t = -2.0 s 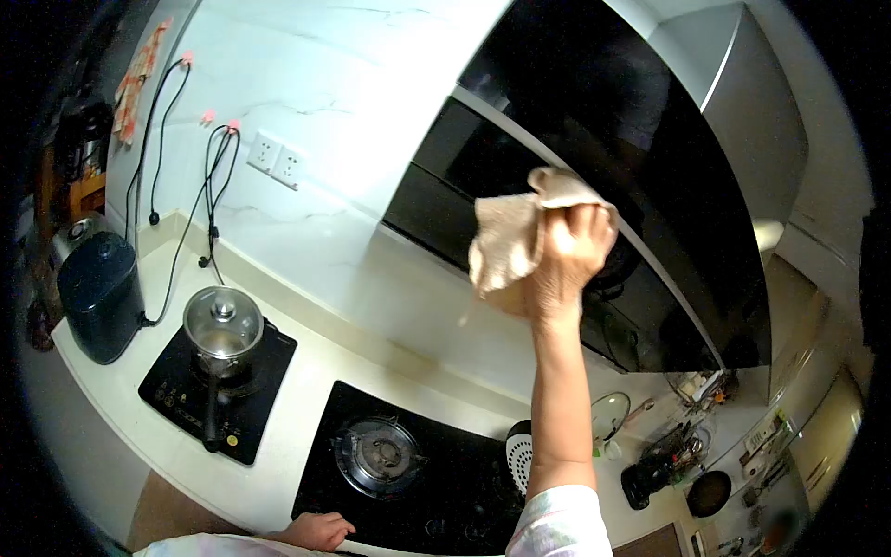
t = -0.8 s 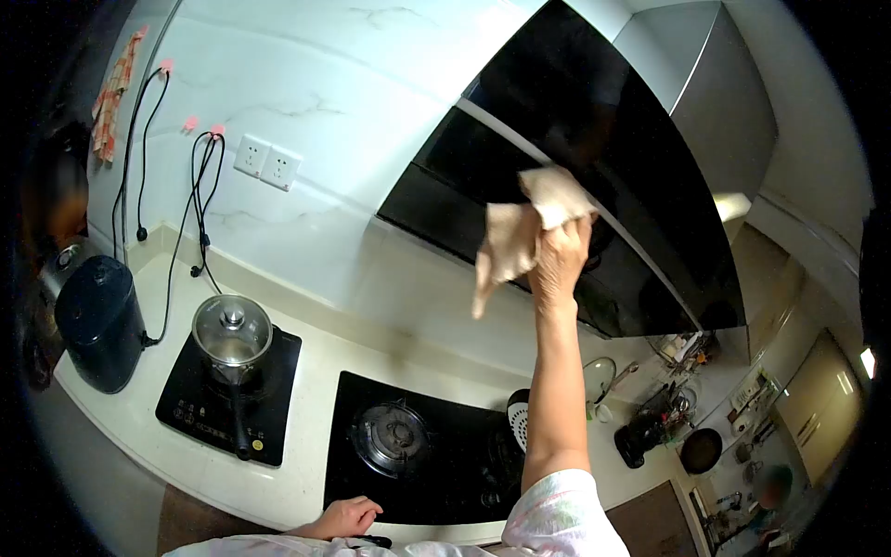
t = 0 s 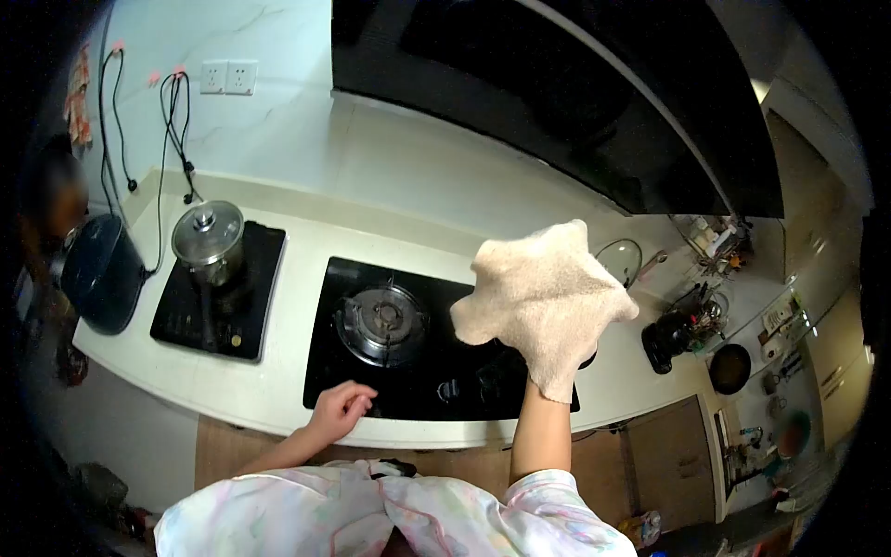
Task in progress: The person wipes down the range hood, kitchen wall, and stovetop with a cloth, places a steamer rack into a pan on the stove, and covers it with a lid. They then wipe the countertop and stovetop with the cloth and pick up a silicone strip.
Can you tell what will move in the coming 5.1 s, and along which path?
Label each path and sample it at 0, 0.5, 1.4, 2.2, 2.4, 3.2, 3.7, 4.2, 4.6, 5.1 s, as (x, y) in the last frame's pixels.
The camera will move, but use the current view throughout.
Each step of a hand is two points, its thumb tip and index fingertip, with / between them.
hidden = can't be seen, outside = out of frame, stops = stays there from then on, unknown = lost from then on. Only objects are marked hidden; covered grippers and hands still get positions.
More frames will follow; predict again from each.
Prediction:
beige cleaning cloth: (546, 299) (503, 391) (365, 423) (425, 403) (417, 389) (315, 343) (333, 377) (309, 332) (323, 271) (342, 261)
left hand: (366, 399)/(372, 395) (451, 384)/(460, 366) (346, 394)/(373, 393) (439, 444)/(460, 427) (388, 430)/(402, 417) (267, 382)/(275, 379) (267, 388)/(276, 385) (269, 386)/(277, 383) (271, 388)/(279, 387) (271, 384)/(280, 380)
right hand: (577, 300)/(566, 269) (559, 356)/(533, 339) (394, 459)/(364, 434) (471, 398)/(433, 397) (425, 413)/(420, 402) (291, 345)/(303, 311) (323, 402)/(323, 374) (300, 329)/(300, 305) (321, 261)/(335, 245) (329, 275)/(320, 254)

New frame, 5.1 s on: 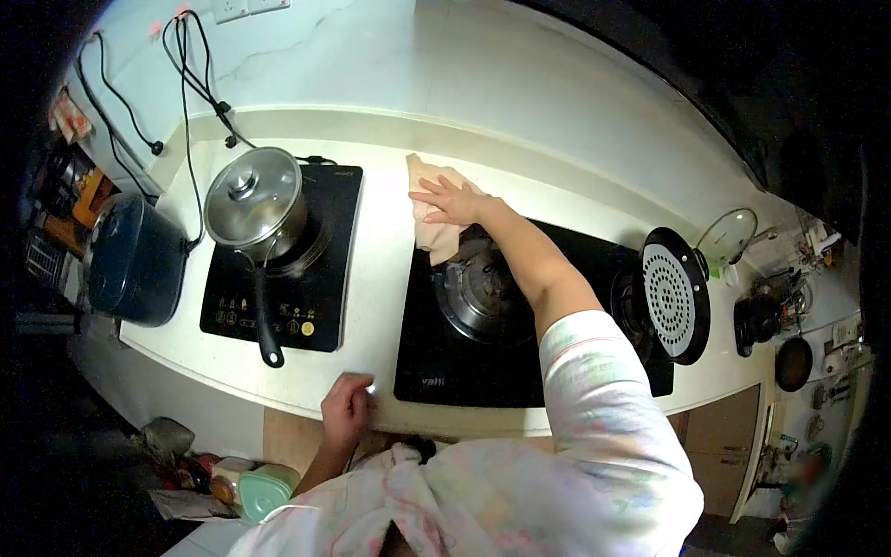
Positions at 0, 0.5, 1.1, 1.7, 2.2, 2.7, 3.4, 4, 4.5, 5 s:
beige cleaning cloth: (440, 206) (572, 222) (572, 230) (620, 190) (635, 174) (575, 125) (672, 134) (569, 86) (559, 63) (456, 30)
left hand: (357, 386)/(368, 380) (357, 385)/(369, 380) (362, 399)/(368, 393) (374, 389)/(375, 383) (379, 389)/(379, 384) (381, 384)/(374, 384) (385, 379)/(378, 376) (379, 392)/(372, 386) stops
right hand: (424, 225)/(411, 196) (562, 216)/(576, 206) (569, 219)/(590, 215) (594, 174)/(614, 177) (625, 166)/(642, 159) (591, 123)/(590, 107) (671, 116)/(690, 124) (562, 77)/(576, 61) (530, 62)/(541, 44) (422, 33)/(416, 13)

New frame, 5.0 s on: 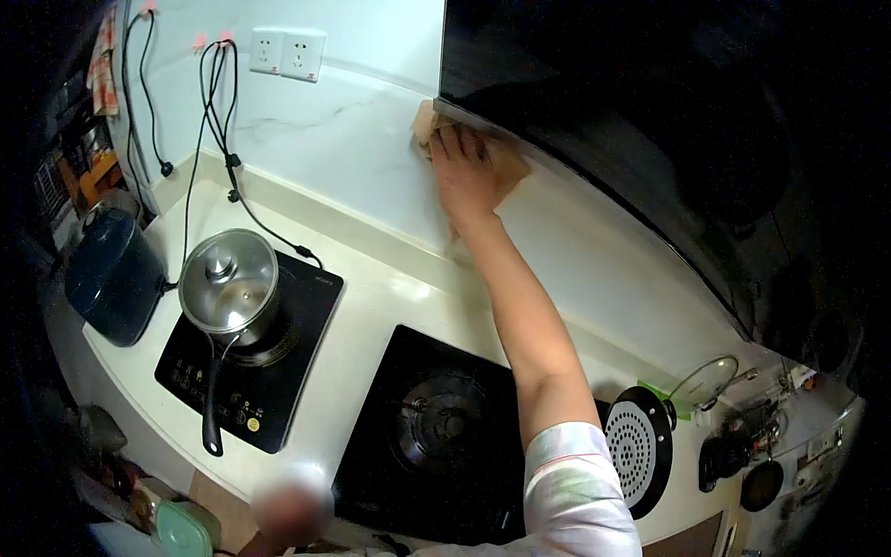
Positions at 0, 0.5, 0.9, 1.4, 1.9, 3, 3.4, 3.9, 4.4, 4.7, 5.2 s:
beige cleaning cloth: (471, 160) (458, 247) (522, 300) (456, 162) (456, 180) (355, 378) (366, 471) (446, 525) (363, 510) (417, 531) (495, 550)
left hand: (314, 499)/(310, 489) (312, 507)/(310, 495) (315, 503)/(311, 490) (312, 505)/(310, 494) (304, 503)/(304, 495) (305, 501)/(309, 497) (291, 493)/(299, 492) (300, 496)/(308, 495) (292, 491)/(299, 487) (294, 492)/(299, 486) (369, 504)/(371, 491)
right hand: (435, 157)/(435, 130) (440, 259)/(434, 235) (511, 295)/(508, 276) (443, 163)/(441, 139) (467, 187)/(459, 165) (319, 375)/(341, 354) (340, 490)/(353, 464) (420, 541)/(441, 514) (318, 523)/(319, 492) (376, 548)/(389, 519) outside/(478, 540)

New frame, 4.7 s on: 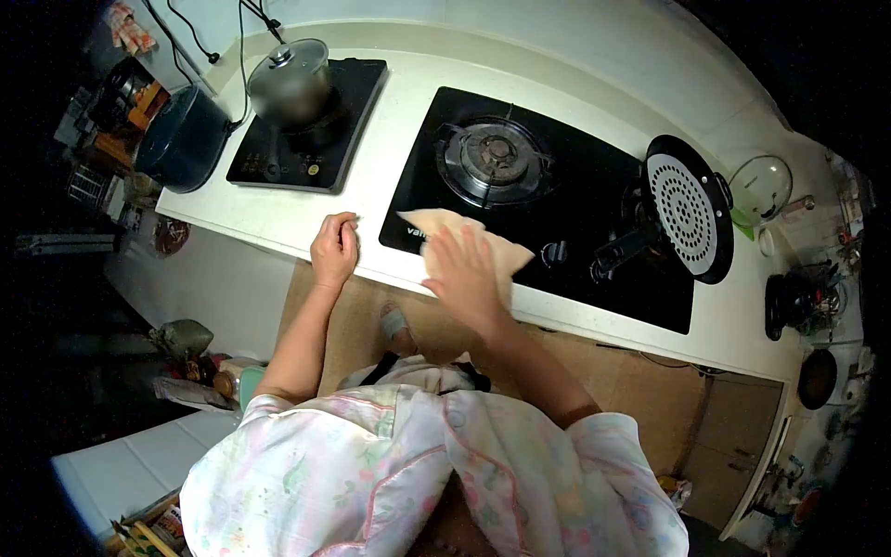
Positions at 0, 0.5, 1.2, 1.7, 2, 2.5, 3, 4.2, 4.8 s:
beige cleaning cloth: (466, 251) (553, 288) (532, 283) (532, 283) (532, 283) (476, 278) (430, 206) (477, 235) (506, 289)
left hand: (347, 224)/(351, 218) (414, 209)/(414, 192) (450, 202)/(441, 173) (450, 204)/(445, 178) (448, 206)/(448, 181) (420, 185)/(421, 166) (409, 180)/(412, 161) (410, 178)/(412, 158) (494, 202)/(478, 194)
right hand: (427, 283)/(438, 238) (517, 305)/(534, 275) (538, 190)/(560, 180) (540, 192)/(557, 181) (547, 208)/(561, 198) (473, 292)/(477, 268) (434, 177)/(442, 160) (506, 222)/(496, 201) (526, 234)/(548, 226)

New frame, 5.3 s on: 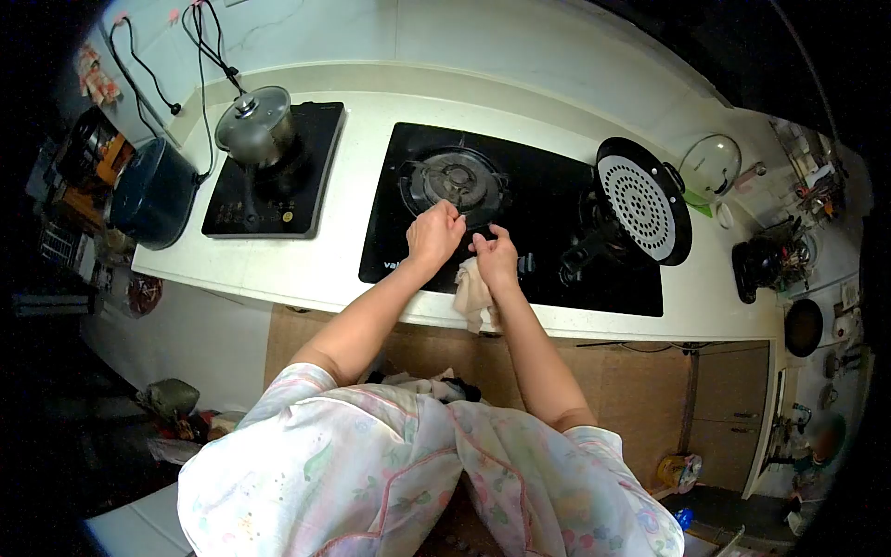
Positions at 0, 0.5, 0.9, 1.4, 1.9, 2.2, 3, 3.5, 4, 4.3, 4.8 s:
beige cleaning cloth: (475, 295) (501, 338) (572, 389) (585, 395) (630, 376) (663, 366) (668, 325) (672, 327) (705, 306) (704, 300) (700, 297)
black wok with perforated steamer plate: (642, 201) (642, 201) (642, 201) (643, 204) (646, 202) (654, 205) (592, 163) (593, 166) (569, 163) (569, 163) (586, 175)
left hand: (461, 220)/(451, 219) (463, 223)/(450, 220) (556, 220)/(555, 217) (619, 245)/(605, 253) (615, 257)/(606, 257) (638, 291)/(628, 291) (581, 283)/(571, 282) (554, 272)/(546, 266) (514, 238)/(496, 234) (522, 238)/(510, 205) (589, 323)/(590, 309)
right hand: (476, 236)/(491, 227) (517, 294)/(510, 292) (594, 355)/(586, 355) (615, 368)/(607, 366) (657, 346)/(646, 345) (681, 336)/(673, 336) (680, 293)/(674, 295) (688, 297)/(681, 298) (718, 279)/(712, 280) (714, 273)/(708, 275) (702, 263)/(701, 261)

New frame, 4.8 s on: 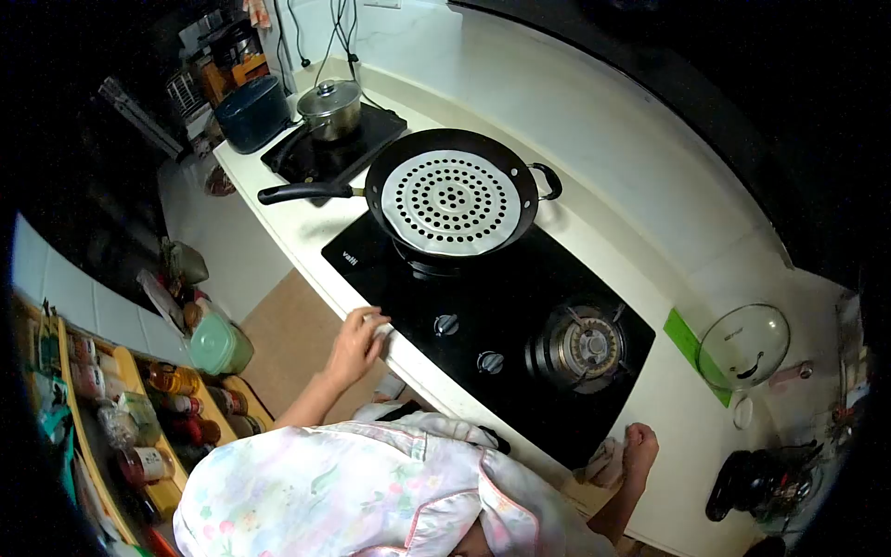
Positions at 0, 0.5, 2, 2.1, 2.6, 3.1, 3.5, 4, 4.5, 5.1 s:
beige cleaning cloth: (603, 462) (581, 467) stops
black wok with perforated steamer plate: (451, 195) (451, 195) (451, 195) (451, 195) (451, 195) (451, 195) (431, 202) (423, 196) (502, 274) outside
left hand: (379, 335)/(384, 320) (426, 355)/(423, 354) (409, 352)/(406, 355) (408, 351)/(406, 353) (408, 348)/(402, 354) (307, 198)/(306, 172) (317, 200)/(314, 220) (304, 213)/(305, 208) (320, 268)/(327, 259) outside
right hand: (635, 426)/(638, 425) (727, 373)/(739, 375) (747, 374)/(744, 368) (747, 371)/(743, 368) (745, 357)/(737, 361) (730, 383)/(736, 381) (612, 384)/(614, 378) (426, 324)/(426, 317) (456, 417)/(458, 407) outside

